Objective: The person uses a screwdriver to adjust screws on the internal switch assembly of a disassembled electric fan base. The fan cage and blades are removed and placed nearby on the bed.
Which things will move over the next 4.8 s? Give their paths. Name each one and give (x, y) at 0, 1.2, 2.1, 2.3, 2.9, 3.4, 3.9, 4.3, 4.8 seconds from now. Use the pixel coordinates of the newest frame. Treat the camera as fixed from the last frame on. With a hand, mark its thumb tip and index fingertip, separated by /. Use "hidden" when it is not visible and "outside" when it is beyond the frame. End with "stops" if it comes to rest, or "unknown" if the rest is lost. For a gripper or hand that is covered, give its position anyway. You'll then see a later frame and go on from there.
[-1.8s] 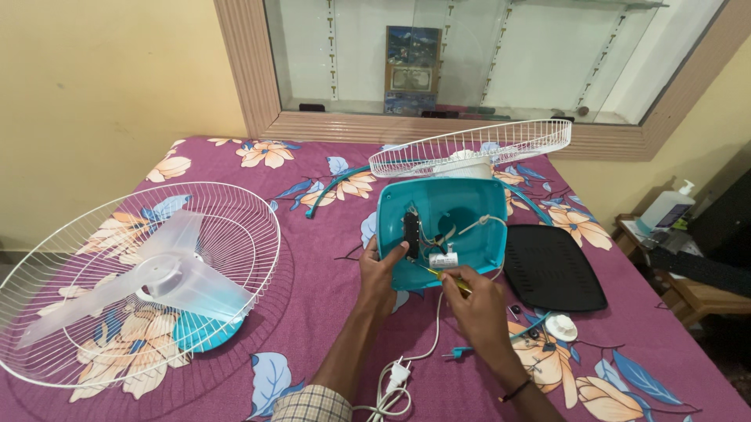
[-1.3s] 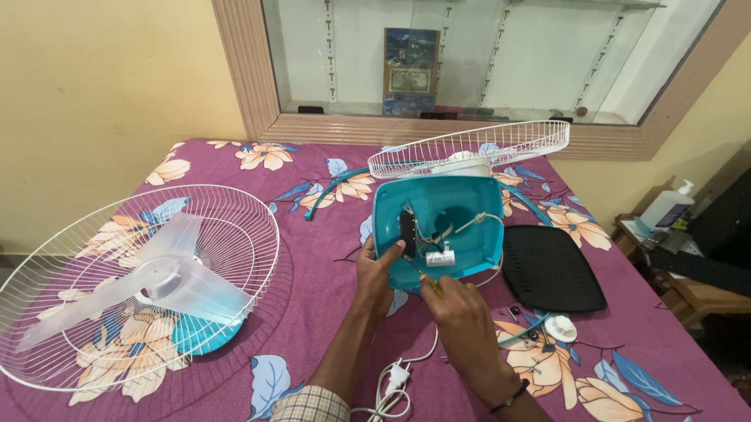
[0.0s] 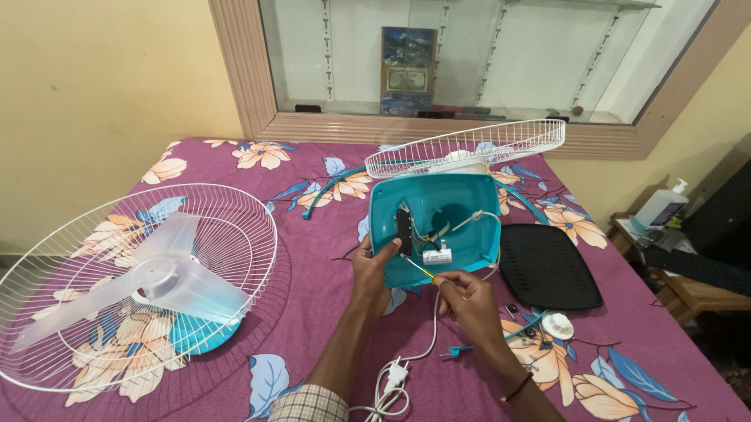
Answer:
right hand: (438, 280)/(433, 279) (449, 280)/(445, 268) (438, 278)/(436, 277) (429, 282)/(431, 273) (434, 293)/(425, 278) (450, 274)/(444, 267) (441, 280)/(435, 281) stops

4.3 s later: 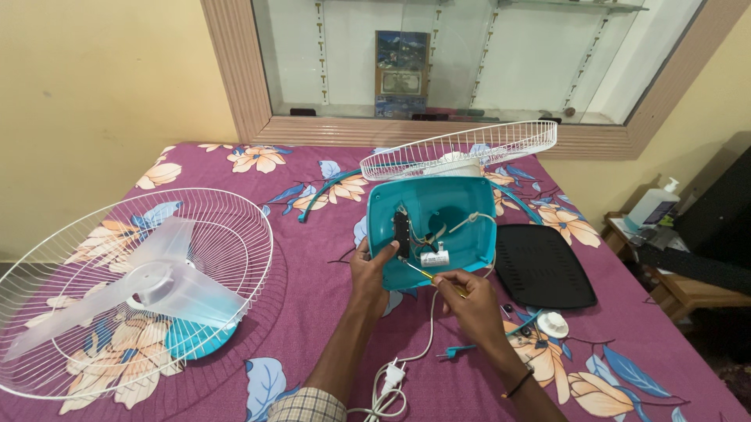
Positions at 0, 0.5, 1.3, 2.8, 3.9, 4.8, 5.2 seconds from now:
right hand: (437, 280)/(431, 279) (431, 279)/(436, 279) (435, 289)/(433, 279) (431, 296)/(424, 279) (442, 283)/(433, 281) stops

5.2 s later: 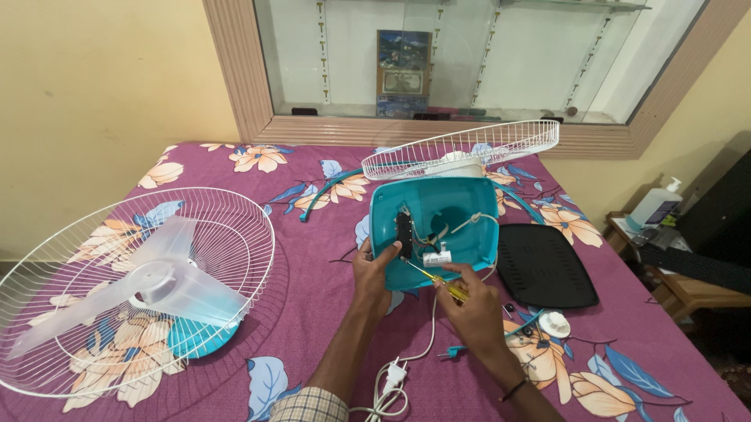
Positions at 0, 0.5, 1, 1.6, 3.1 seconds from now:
right hand: (439, 285)/(444, 271) (433, 302)/(424, 290) (444, 276)/(437, 275) (444, 280)/(437, 280) (439, 287)/(434, 276)

